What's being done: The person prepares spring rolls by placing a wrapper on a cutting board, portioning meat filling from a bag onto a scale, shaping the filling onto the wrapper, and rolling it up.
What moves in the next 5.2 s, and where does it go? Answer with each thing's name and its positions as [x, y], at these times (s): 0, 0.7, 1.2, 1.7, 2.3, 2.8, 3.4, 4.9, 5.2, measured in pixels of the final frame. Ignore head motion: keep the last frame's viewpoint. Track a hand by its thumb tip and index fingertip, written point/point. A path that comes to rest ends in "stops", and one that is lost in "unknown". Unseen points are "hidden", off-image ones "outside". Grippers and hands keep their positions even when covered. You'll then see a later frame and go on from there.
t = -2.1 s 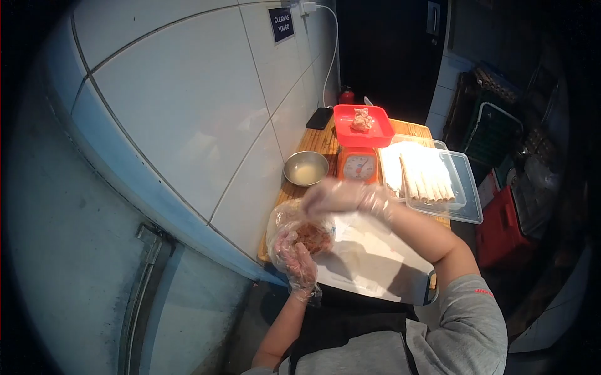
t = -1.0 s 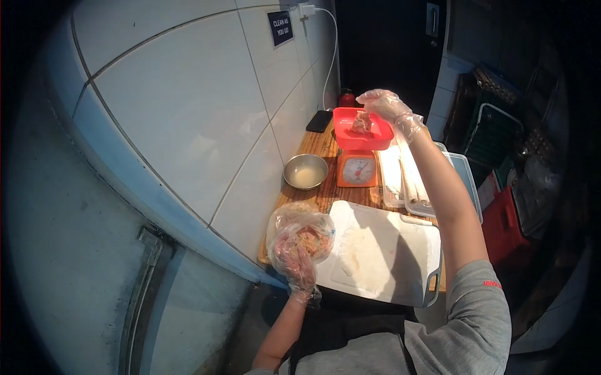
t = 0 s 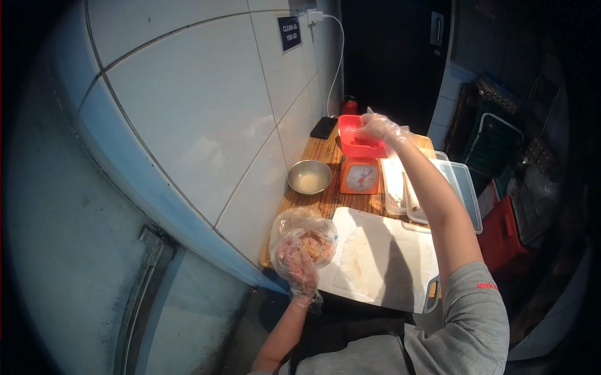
portion of raw meat filling: [364, 136] [363, 136] [362, 136] [364, 137] [364, 137] [364, 135] [364, 132] [394, 269] [395, 274]
left hand: [304, 251]/[295, 242] [304, 252]/[295, 242] [303, 251]/[296, 242] [304, 252]/[298, 243] [303, 252]/[294, 241] [303, 253]/[295, 243] [330, 256]/[325, 244] [392, 276]/[393, 264] [394, 274]/[395, 258]
right hand: [359, 134]/[363, 131] [359, 134]/[357, 124] [362, 134]/[362, 127] [366, 105]/[360, 107] [315, 235]/[310, 224] [335, 144]/[328, 132] [357, 126]/[357, 131] [393, 270]/[398, 268] [390, 280]/[391, 262]

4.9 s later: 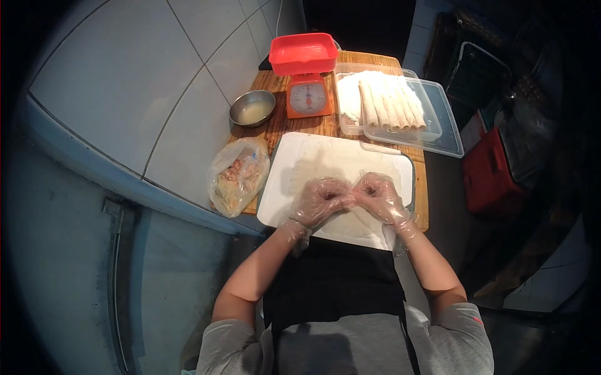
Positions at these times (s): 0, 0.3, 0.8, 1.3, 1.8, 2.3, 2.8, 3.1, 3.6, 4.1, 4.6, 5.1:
portion of raw meat filling: [349, 196] [348, 201] [344, 202] [331, 204] [323, 204] [314, 204] [314, 205] [318, 205] [329, 204] [341, 204] [345, 206] [352, 206]
left hand: [349, 205]/[350, 190] [351, 202]/[349, 182] [337, 207]/[339, 196] [335, 217]/[334, 199] [318, 216]/[315, 196] [312, 216]/[310, 201] [309, 213]/[306, 198] [316, 214]/[316, 200] [321, 213]/[321, 199] [331, 216]/[330, 202] [339, 214]/[340, 198] [347, 214]/[348, 205]
right hand: [351, 198]/[358, 195] [347, 209]/[345, 188] [349, 206]/[349, 198] [334, 214]/[335, 198] [330, 210]/[332, 197] [316, 213]/[324, 205] [316, 216]/[322, 206] [325, 215]/[325, 203] [339, 214]/[336, 202] [346, 215]/[356, 204] [352, 208]/[351, 195] [361, 214]/[361, 201]

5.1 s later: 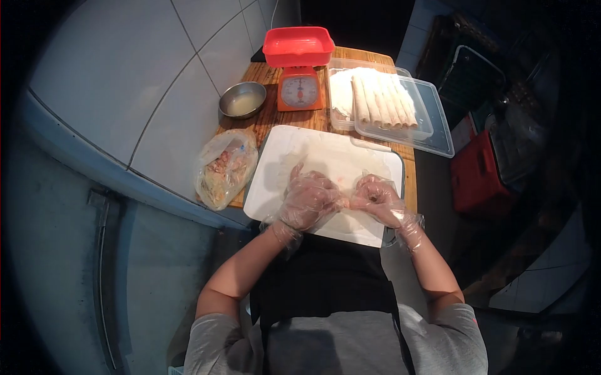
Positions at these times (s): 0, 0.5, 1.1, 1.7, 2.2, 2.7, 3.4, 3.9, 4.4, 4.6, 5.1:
portion of raw meat filling: [341, 202] [351, 203] [354, 203] [347, 203] [342, 199] [325, 203] [330, 201] [326, 202] [336, 201] [347, 203] [346, 203]
left hand: [336, 209]/[336, 200] [349, 211]/[348, 195] [354, 207]/[356, 195] [372, 206]/[373, 196] [318, 209]/[321, 177] [323, 212]/[325, 192] [327, 211]/[328, 196] [301, 200]/[283, 157] [315, 203]/[309, 179] [347, 210]/[351, 196] [359, 211]/[361, 201]
right hand: [350, 209]/[350, 196] [353, 210]/[357, 191] [366, 207]/[366, 192] [378, 211]/[376, 192] [366, 213]/[367, 179] [331, 212]/[332, 199] [335, 211]/[337, 197] [354, 208]/[354, 192] [361, 204]/[363, 195] [358, 208]/[361, 201] [369, 214]/[370, 199]

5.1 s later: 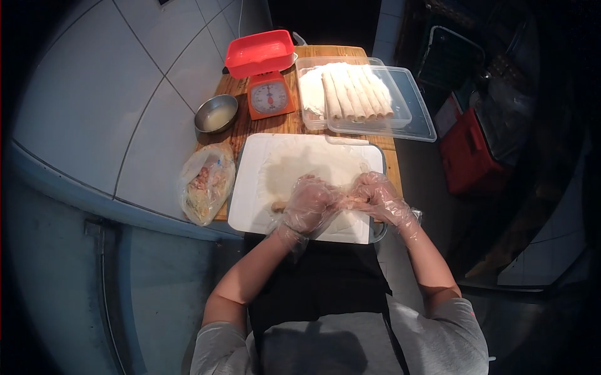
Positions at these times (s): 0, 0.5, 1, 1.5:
portion of raw meat filling: [327, 203] [324, 203] [328, 202] [298, 205]
left hand: [341, 210]/[342, 200] [351, 210]/[355, 194] [319, 213]/[314, 176] [287, 221]/[280, 181]
right hand: [352, 211]/[351, 196] [362, 209]/[360, 194] [360, 208]/[358, 176] [310, 217]/[307, 192]

